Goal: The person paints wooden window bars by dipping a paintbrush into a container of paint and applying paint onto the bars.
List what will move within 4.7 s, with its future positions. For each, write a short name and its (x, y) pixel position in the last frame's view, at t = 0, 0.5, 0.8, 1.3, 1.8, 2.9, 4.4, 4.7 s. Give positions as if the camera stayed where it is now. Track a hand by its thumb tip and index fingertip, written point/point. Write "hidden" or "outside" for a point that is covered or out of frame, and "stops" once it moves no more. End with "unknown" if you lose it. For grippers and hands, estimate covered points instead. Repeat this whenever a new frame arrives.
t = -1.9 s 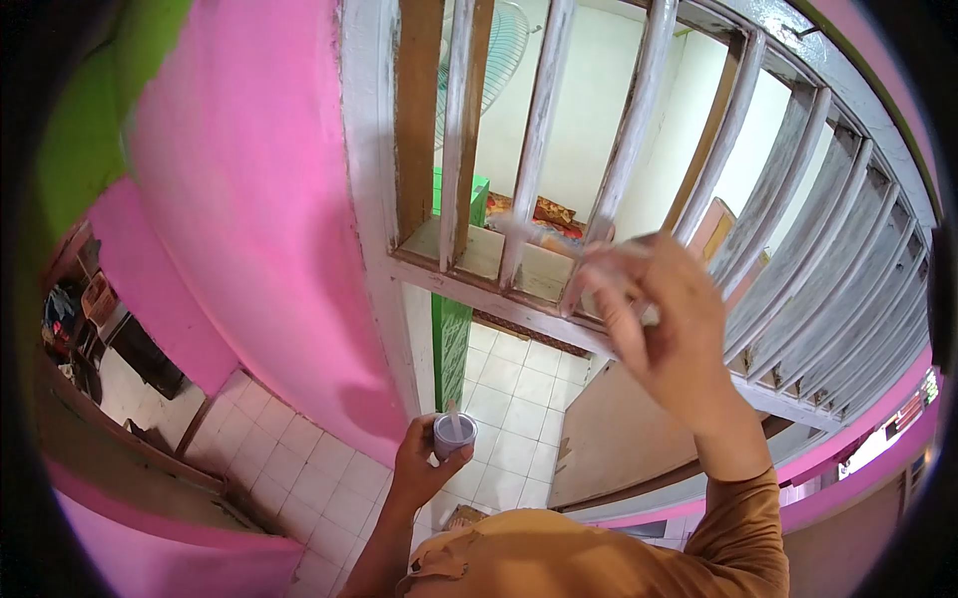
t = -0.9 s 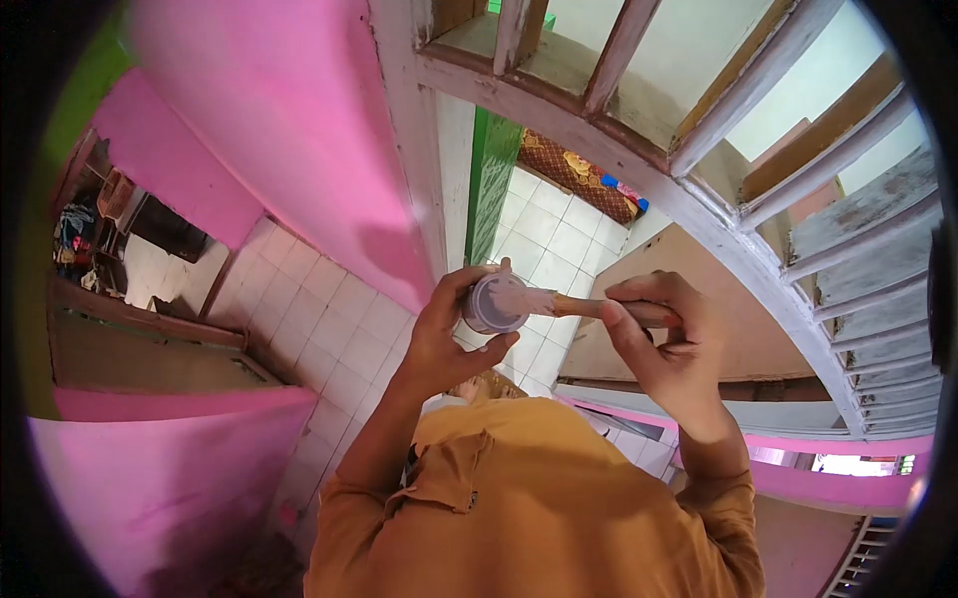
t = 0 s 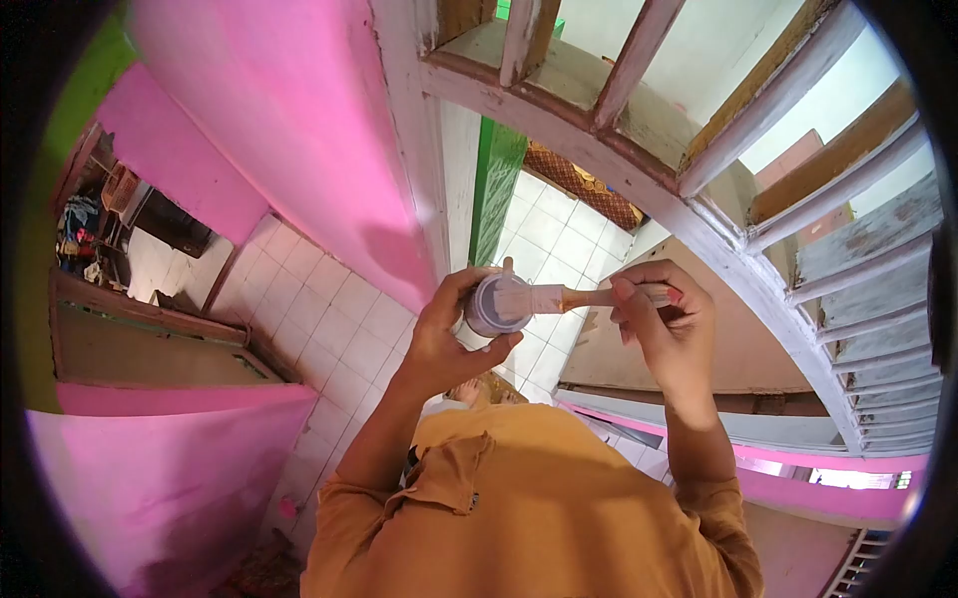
wooden-handled paintbrush: (579, 299) (586, 300) (587, 299) (628, 262) (686, 126) (629, 55) outside outside
small paint cup with stir stick: (498, 305) (493, 297) (490, 287) (506, 240) (474, 243) (430, 284) (441, 291) (440, 294)
left hand: (514, 337)/(489, 269) (510, 330)/(484, 260) (508, 322)/(474, 250) (534, 277)/(492, 194) (504, 276)/(461, 203) (453, 313)/(415, 249) (464, 319)/(427, 257) (462, 321)/(427, 261)
right hand: (620, 290)/(615, 284) (639, 288)/(626, 299) (641, 288)/(621, 292) (690, 292)/(661, 275) (717, 159)/(716, 144) (636, 73)/(643, 66) (670, 2)/outside (708, 15)/(709, 6)

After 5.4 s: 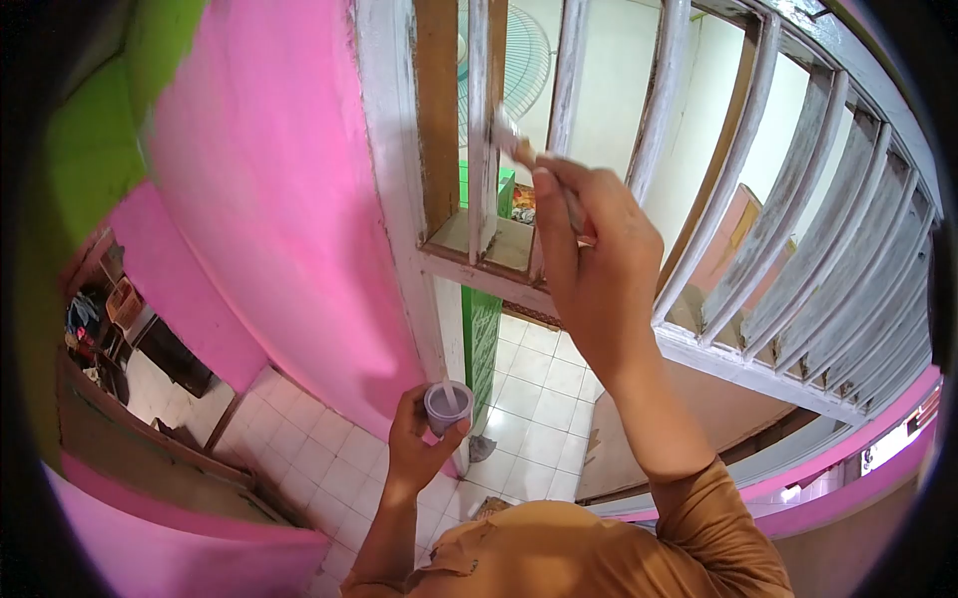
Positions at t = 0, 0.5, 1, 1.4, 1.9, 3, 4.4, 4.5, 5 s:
wooden-handled paintbrush: (533, 160) (526, 173) (519, 237) (533, 92) (558, 91) (554, 70) outside outside (535, 35)
small paint cup with stir stick: (448, 407) (452, 406) (452, 408) (459, 408) (454, 412) (455, 417) (463, 417) stops
left hand: (466, 423)/(436, 387) (469, 423)/(441, 386) (469, 425)/(441, 389) (476, 426)/(447, 388) (471, 429)/(441, 391) (474, 431)/(444, 397) (480, 432)/(452, 400) stops
right hand: (547, 184)/(551, 173) (541, 200)/(540, 183) (525, 256)/(526, 239) (548, 110)/(552, 82) (583, 121)/(569, 114) (578, 99)/(566, 82) outside outside (558, 26)/(560, 58)

